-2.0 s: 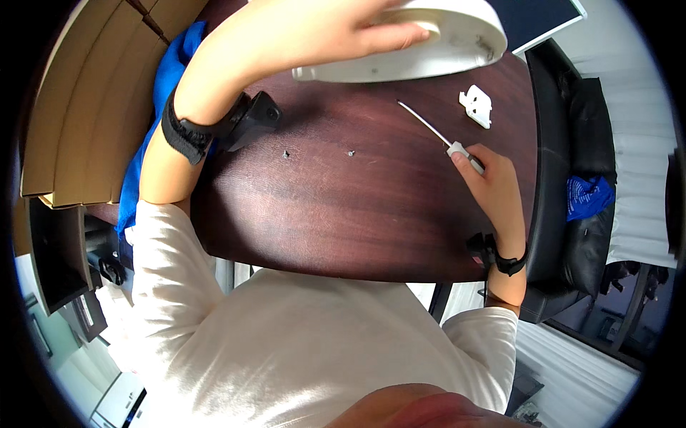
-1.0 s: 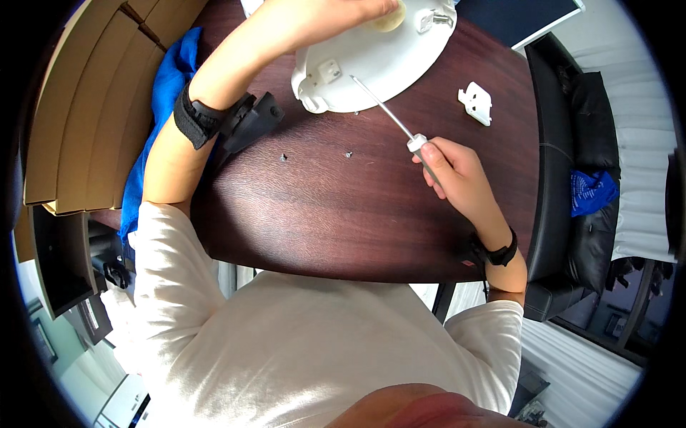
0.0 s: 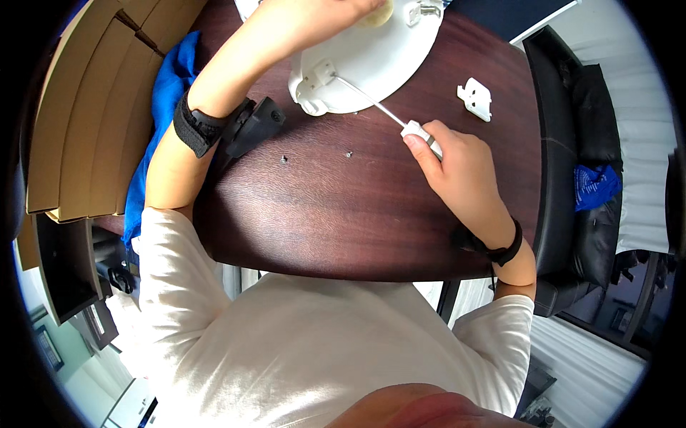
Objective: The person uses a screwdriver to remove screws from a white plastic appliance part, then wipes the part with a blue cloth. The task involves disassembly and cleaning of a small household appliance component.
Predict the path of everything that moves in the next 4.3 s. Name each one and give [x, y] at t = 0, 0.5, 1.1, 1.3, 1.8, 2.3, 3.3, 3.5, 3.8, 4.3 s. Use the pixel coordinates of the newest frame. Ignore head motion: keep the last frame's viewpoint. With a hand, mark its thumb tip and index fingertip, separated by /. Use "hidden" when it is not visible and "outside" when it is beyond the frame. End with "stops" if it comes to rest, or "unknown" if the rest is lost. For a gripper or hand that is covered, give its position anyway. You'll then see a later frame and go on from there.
screwdriver with gray and white handle: [408, 127] [395, 143] [407, 126] [407, 122] [411, 115] [411, 117] [404, 122] [405, 121] [414, 118] [426, 97]
right hand: [407, 138]/[428, 150] [400, 145]/[402, 172] [403, 134]/[425, 146] [401, 132]/[426, 142] [406, 129]/[433, 137] [426, 127]/[417, 142] [399, 128]/[423, 154] [399, 135]/[427, 149] [423, 123]/[428, 137] [444, 121]/[450, 93]

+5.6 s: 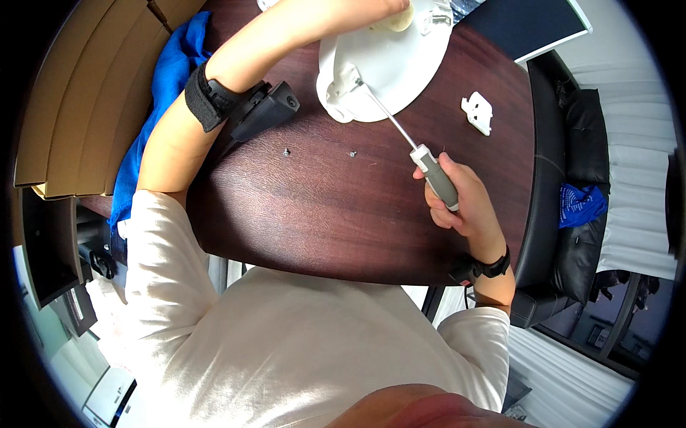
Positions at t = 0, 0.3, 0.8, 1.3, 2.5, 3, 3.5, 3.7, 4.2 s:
round white plastic cooker lid: [384, 53] [383, 54] [382, 54] [382, 53] [388, 55] [396, 55] [407, 56] [408, 57] [401, 56]
screwdriver with gray and white handle: [417, 151] [417, 150] [417, 147] [428, 146] [415, 153] [436, 148] [414, 149] [411, 149] [408, 150]
left hand: outside outside outside outside [405, 1]/outside [417, 10]/outside [428, 26]/outside [432, 25]/outside [423, 16]/outside
right hand: [445, 152]/[418, 179] [447, 152]/[419, 177] [442, 153]/[428, 171] [439, 171]/[449, 147] [430, 162]/[422, 172] [444, 166]/[458, 154] [427, 165]/[428, 164] [424, 164]/[421, 167] [418, 167]/[419, 168]

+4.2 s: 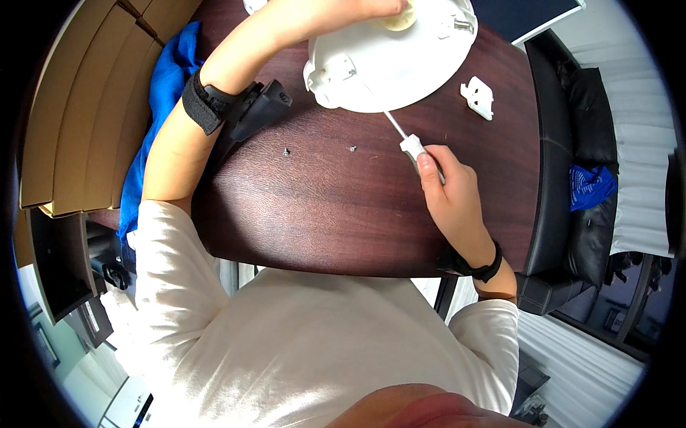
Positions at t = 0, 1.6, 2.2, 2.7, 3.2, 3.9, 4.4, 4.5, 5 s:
round white plastic cooker lid: [391, 45] [403, 45] [400, 40] [397, 39] [394, 39] [394, 80] [395, 88] stops
screwdriver with gray and white handle: [408, 140] [417, 131] [413, 128] [414, 124] [432, 111] [439, 166] [452, 155] [452, 148] [463, 158]
left hand: [407, 3]/outside [434, 13]/outside [423, 6]/outside [419, 2]/outside outside [405, 21]/[401, 10] stops
right hand: [419, 156]/[421, 158] [425, 147]/[431, 144] [420, 145]/[427, 139] [419, 142]/[429, 133] [440, 131]/[450, 117] [453, 177]/[451, 178] [467, 181]/[481, 160] [473, 177]/[484, 148] [479, 173]/[484, 175]

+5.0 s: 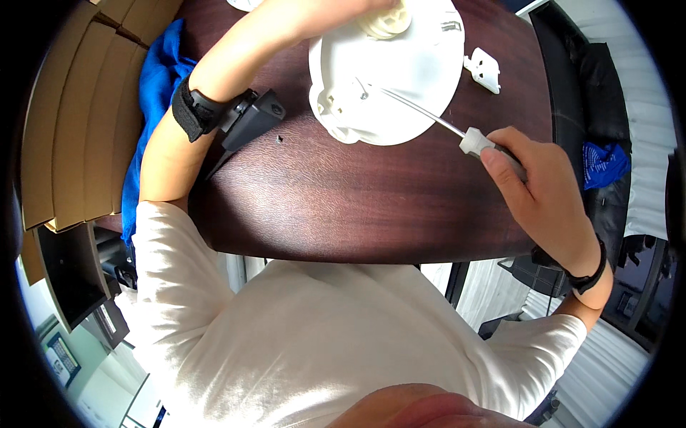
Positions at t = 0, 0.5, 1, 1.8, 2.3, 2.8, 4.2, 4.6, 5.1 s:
screwdriver with gray and white handle: [466, 137] [454, 145] [452, 151] [445, 123] [445, 111] [452, 129] [437, 131] [430, 132] [461, 129]
right hand: [483, 154]/[490, 155] [476, 156]/[480, 163] [471, 161]/[477, 171] [443, 129]/[472, 138] [441, 118]/[466, 122] [454, 133]/[471, 150] [441, 130]/[459, 158] [432, 132]/[450, 157] [446, 129]/[473, 140]

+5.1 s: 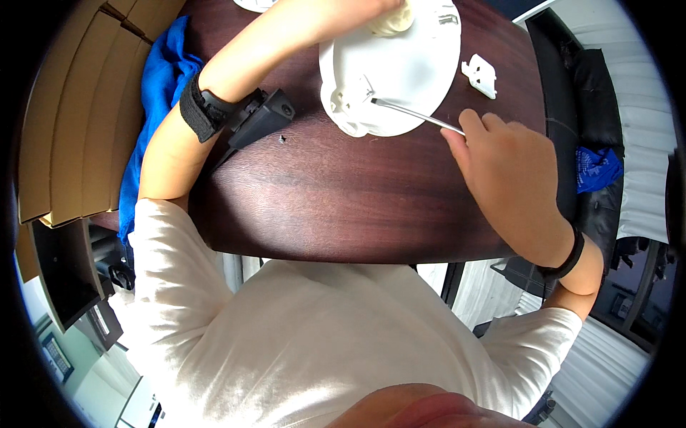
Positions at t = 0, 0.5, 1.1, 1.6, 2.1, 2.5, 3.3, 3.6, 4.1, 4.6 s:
round white plastic cooker lid: [390, 57] [392, 57] [413, 33] [431, 33] [425, 34] [420, 33] [405, 36] [402, 28] [392, 18] [407, 26]
screwdriver with gray and white handle: [463, 133] [432, 141] [448, 128] [433, 105] [441, 98] [425, 107] [441, 104] [441, 103] [423, 132] [464, 138]
small metal screw: [374, 101] [372, 93] hidden hidden hidden [365, 60] [364, 65] [365, 65] [364, 104] [407, 105]
left hand: outside outside outside [451, 10]/outside [446, 10]/outside [440, 0]/outside outside outside outside outside
right hand: [449, 132]/[474, 143] [431, 138]/[451, 163] [447, 129]/[460, 147] [432, 107]/[449, 124] [437, 101]/[453, 121] [424, 107]/[443, 129] [430, 102]/[451, 114] [434, 108]/[454, 114] [421, 134]/[442, 148] [464, 141]/[479, 151]

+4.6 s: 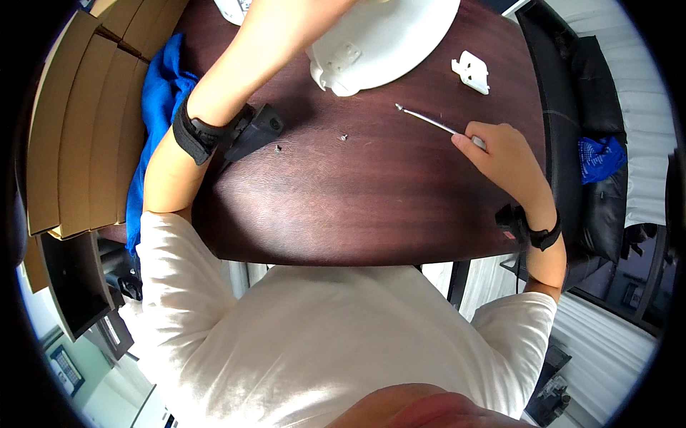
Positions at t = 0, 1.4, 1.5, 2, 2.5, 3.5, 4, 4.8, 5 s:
round white plastic cooker lid: [384, 30] [428, 84] [427, 83] [425, 81] [425, 81] [423, 81] [461, 57] [445, 5] [447, 3]
screwdriver with gray and white handle: [458, 135] [411, 137] [412, 133] [419, 128] [457, 125] [497, 110] [535, 103] [484, 51] [490, 51]
small metal screw: [399, 107] [344, 127] [344, 120] [347, 109] [344, 112] [338, 117] stops
left hand: outside [406, 59]/[390, 60] [395, 68]/[374, 62] [343, 110]/[345, 100] [326, 102]/[324, 97] [379, 57]/[358, 35] [406, 108]/[444, 15] [421, 34]/[406, 3] [418, 27]/outside
right hand: [457, 138]/[473, 147] [413, 142]/[438, 144] [412, 138]/[437, 140] [415, 132]/[438, 140] [450, 128]/[467, 143] [482, 90]/[480, 102] [531, 76]/[509, 89] [430, 40]/[472, 27] [448, 36]/[478, 30]

